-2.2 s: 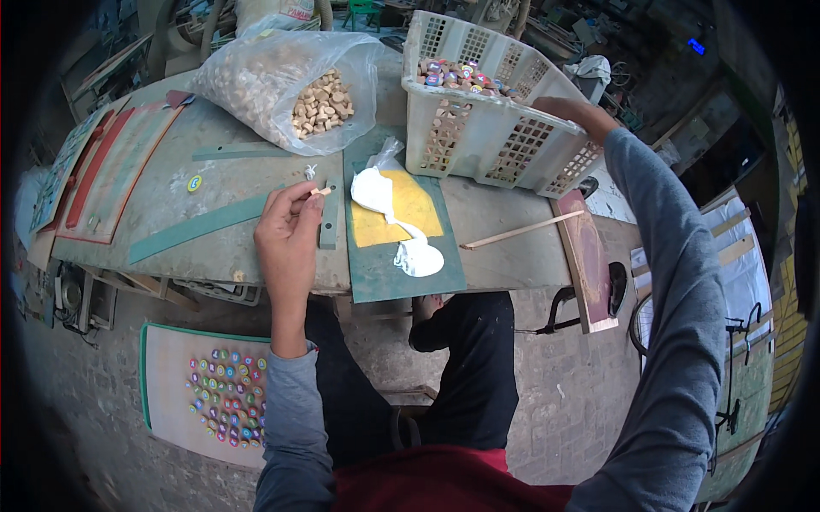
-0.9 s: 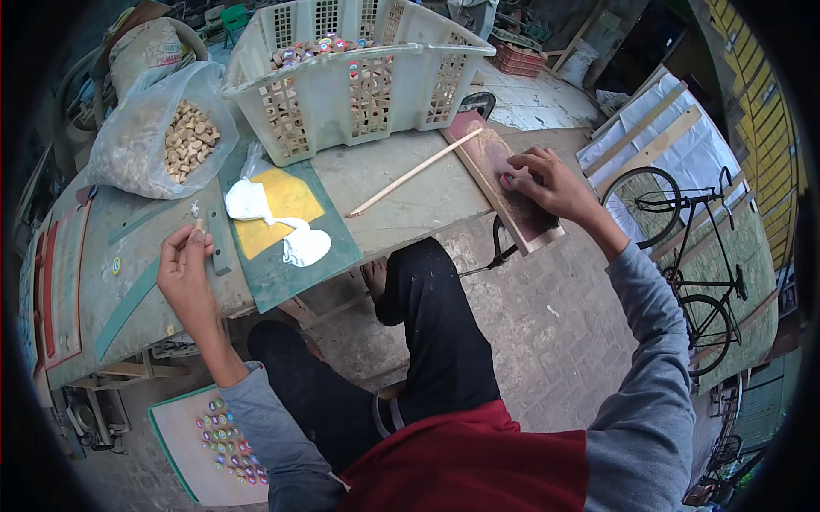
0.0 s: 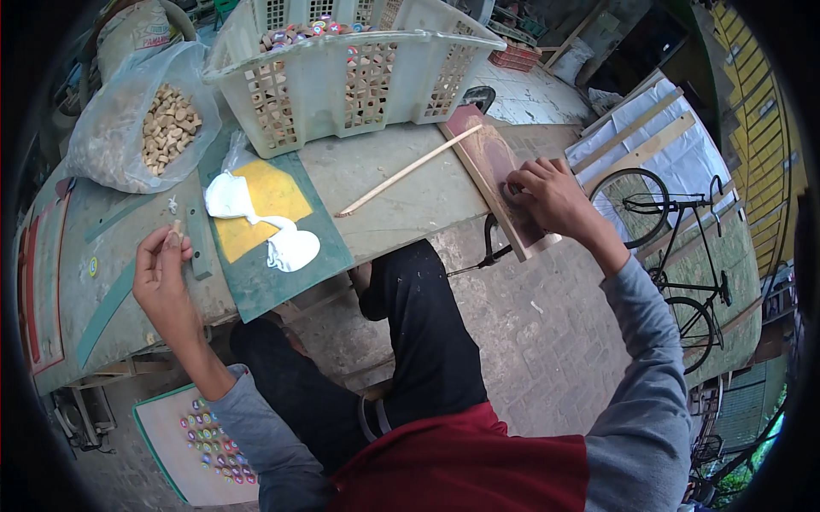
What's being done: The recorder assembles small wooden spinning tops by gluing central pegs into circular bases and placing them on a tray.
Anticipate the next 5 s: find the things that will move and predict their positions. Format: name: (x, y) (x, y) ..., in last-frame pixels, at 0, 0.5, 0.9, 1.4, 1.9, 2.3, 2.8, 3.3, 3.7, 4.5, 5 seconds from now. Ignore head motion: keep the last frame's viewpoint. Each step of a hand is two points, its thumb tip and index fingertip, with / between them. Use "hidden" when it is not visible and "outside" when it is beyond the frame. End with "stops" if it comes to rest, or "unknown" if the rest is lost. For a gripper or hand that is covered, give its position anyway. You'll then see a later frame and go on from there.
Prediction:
small wooden peg: (177, 229) (168, 230) (168, 227) (172, 227) (176, 227) (180, 231) (251, 247) (262, 252) (270, 254) (250, 249) (243, 314)
wooden disc with red letter sticker: (514, 191) (514, 192) (513, 192) (515, 191) (515, 195) (509, 173) (512, 126) (450, 246) (434, 252) (433, 247) (410, 282)
left hand: (169, 236)/(169, 229) (163, 240)/(162, 230) (164, 239)/(161, 230) (170, 240)/(165, 227) (175, 238)/(170, 227) (179, 241)/(175, 225) (249, 259)/(248, 233) (255, 264)/(258, 238) (262, 266)/(259, 248) (255, 262)/(250, 236) (238, 335)/(223, 301)
right hand: (516, 195)/(513, 186) (518, 201)/(513, 189) (515, 197)/(515, 192) (513, 195)/(512, 188) (518, 203)/(515, 191) (511, 179)/(511, 174) (512, 129)/(511, 119) (454, 259)/(457, 237) (437, 262)/(442, 243) (435, 255)/(439, 239) (419, 295)/(414, 262)

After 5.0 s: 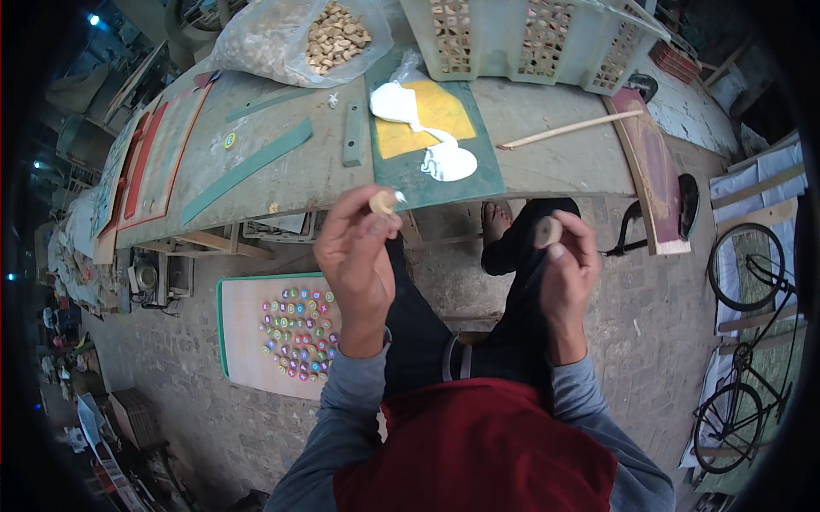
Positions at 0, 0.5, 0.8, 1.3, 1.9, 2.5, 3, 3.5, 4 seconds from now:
small wooden peg: (384, 201) (475, 245) (483, 247) (487, 247) (486, 251) (489, 254) hidden hidden hidden
wooden disc with red letter sticker: (547, 233) (508, 245) (506, 246) (504, 245) (504, 249) (504, 251) (463, 269) (416, 307) (328, 329)
left hand: (373, 218)/(369, 184) (466, 261)/(458, 234) (475, 263)/(469, 238) (478, 261)/(475, 236) (476, 263)/(479, 237) (480, 266)/(486, 241) (456, 285)/(442, 220) (416, 320)/(422, 293) (337, 329)/(329, 325)
right hand: (551, 248)/(557, 215) (514, 266)/(511, 221) (512, 266)/(507, 220) (512, 265)/(510, 218) (508, 275)/(507, 226) (506, 275)/(506, 227) (475, 289)/(457, 250) (466, 289)/(457, 256) (567, 231)/(559, 220)

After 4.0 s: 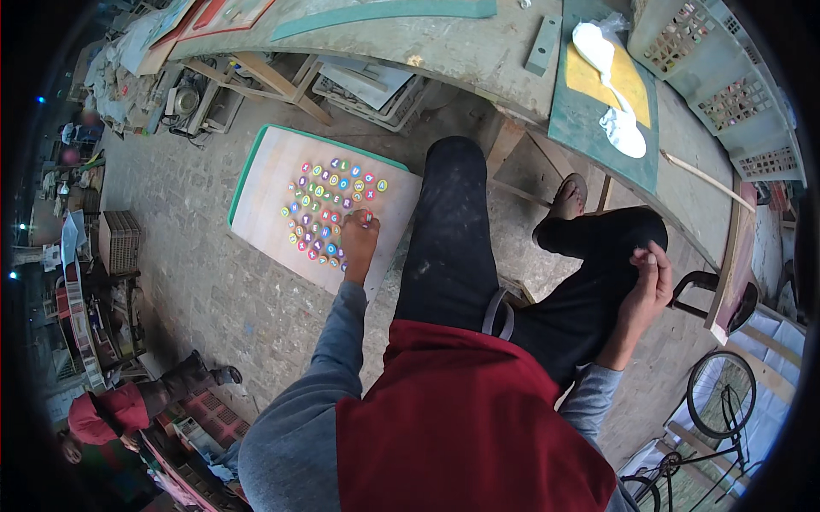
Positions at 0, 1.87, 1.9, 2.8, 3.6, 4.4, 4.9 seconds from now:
small wooden peg: hidden hidden hidden (516, 17) (530, 29) (515, 20) (511, 18)
wooden disc with center hole: hidden hidden hidden hidden hidden (758, 257) (739, 262)
left hand: (373, 221)/(366, 213) outside outside (513, 17)/(513, 8) (526, 27)/(529, 21) (508, 18)/(508, 11) (506, 15)/(506, 6)
right hand: (651, 257)/(649, 244) (626, 251)/(626, 242) (626, 250)/(626, 242) unknown

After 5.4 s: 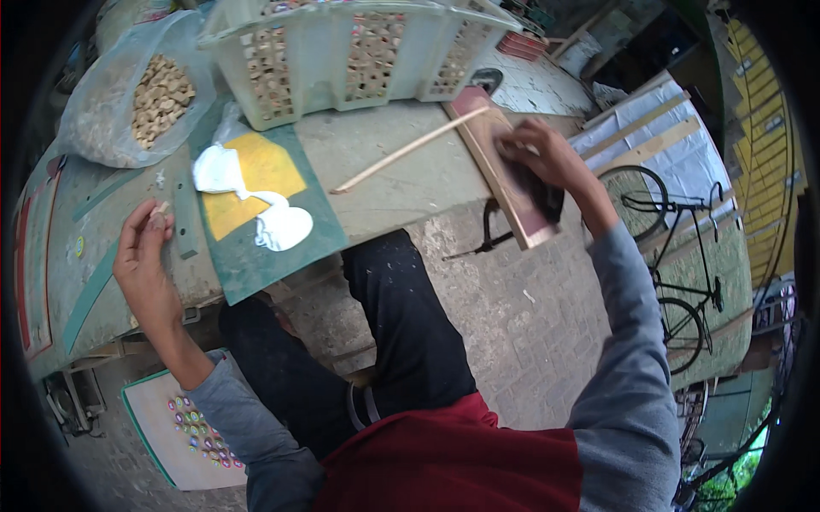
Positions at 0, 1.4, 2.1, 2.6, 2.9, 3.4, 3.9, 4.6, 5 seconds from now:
small wooden peg: (161, 210) (161, 207) (160, 207) (203, 219) (240, 226) (260, 230) (248, 219) (206, 233) (264, 265)
wooden disc with center hole: (506, 146) (515, 169) (497, 122) (500, 115) (533, 112) (528, 115) (530, 115) (303, 209) (303, 247)
left hand: (154, 218)/(152, 202) (155, 220)/(152, 202) (158, 217)/(155, 196) (199, 234)/(194, 206) (230, 241)/(229, 217) (251, 245)/(251, 220) (249, 237)/(246, 214) (203, 247)/(192, 224) (264, 285)/(244, 258)
right hand: (509, 150)/(499, 138) (523, 171)/(511, 161) (502, 127)/(492, 117) (503, 120)/(500, 110) (536, 118)/(535, 104) (533, 120)/(531, 106) (534, 121)/(533, 106) (321, 232)/(303, 181) (324, 270)/(297, 217)

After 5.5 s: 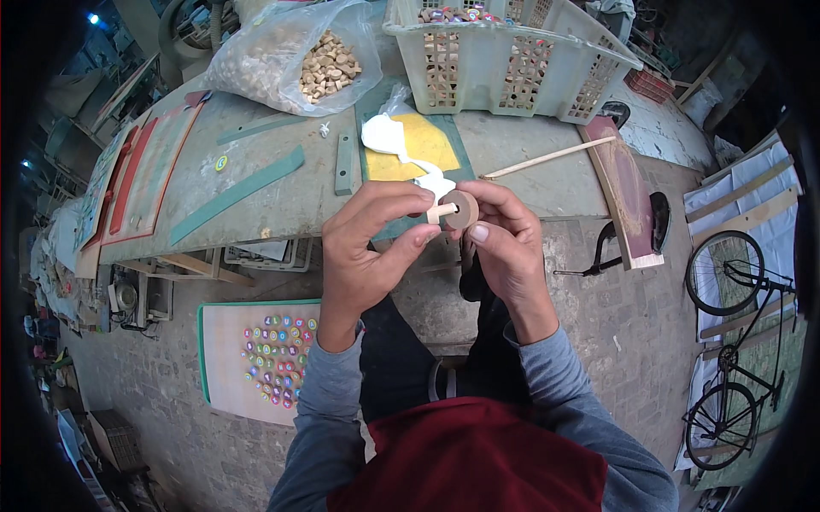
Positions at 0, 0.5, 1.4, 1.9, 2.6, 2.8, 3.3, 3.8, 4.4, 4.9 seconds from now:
small wooden peg: (439, 212) (439, 217) (444, 227) (417, 257) hidden hidden hidden hidden hidden hidden
wooden disc with center hole: (459, 209) (458, 213) (460, 224) (432, 250) (262, 353) (236, 348) (253, 316) (254, 316) hidden hidden
left hand: (432, 229)/(427, 202) (429, 230)/(431, 205) (435, 242)/(439, 215) (426, 288)/(390, 183) (259, 354)/(259, 348) (235, 351)/(233, 345) (261, 319)/(254, 310) (261, 322)/(255, 312) (195, 258)/(196, 255) (324, 76)/(319, 71)
right hand: (471, 233)/(459, 185) (471, 233)/(457, 188) (463, 249)/(459, 199) (450, 266)/(446, 200) (526, 263)/(522, 244) (538, 253)/(533, 241) (526, 255)/(524, 243) (523, 256)/(522, 246) (502, 260)/(502, 253) (509, 260)/(505, 253)

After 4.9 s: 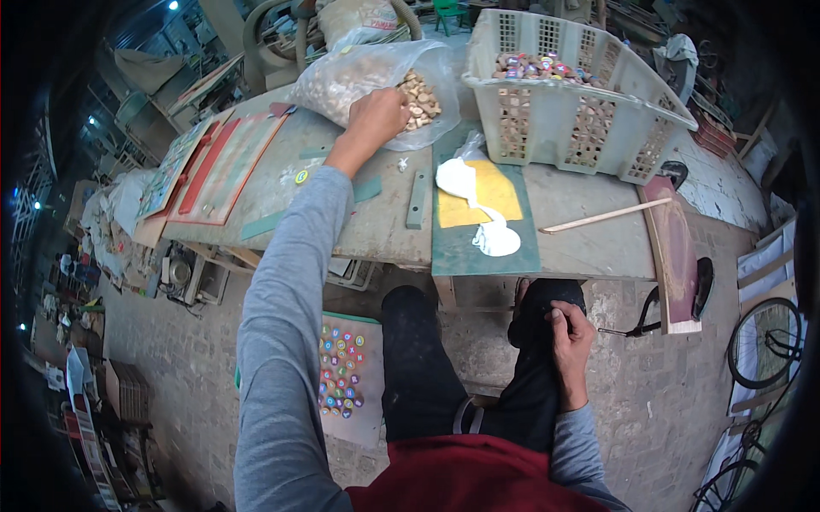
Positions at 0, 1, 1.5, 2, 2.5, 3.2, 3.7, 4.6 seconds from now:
small wooden peg: hidden (400, 176) (411, 189) (413, 188) (413, 188) (406, 184) (403, 185) (399, 188)
left hand: (406, 112)/(402, 106) (403, 181)/(406, 168) (413, 194)/(411, 178) (407, 196)/(411, 179) (408, 194)/(411, 180) (405, 195)/(406, 179) (402, 192)/(401, 179) (391, 194)/(392, 181)
right hand: (557, 311)/(554, 304) (621, 276)/(618, 254) (611, 89)/(614, 90) (621, 106)/(633, 108) (613, 98)/(621, 106) (690, 158)/(688, 151) (690, 229)/(687, 223) (681, 254)/(680, 239)

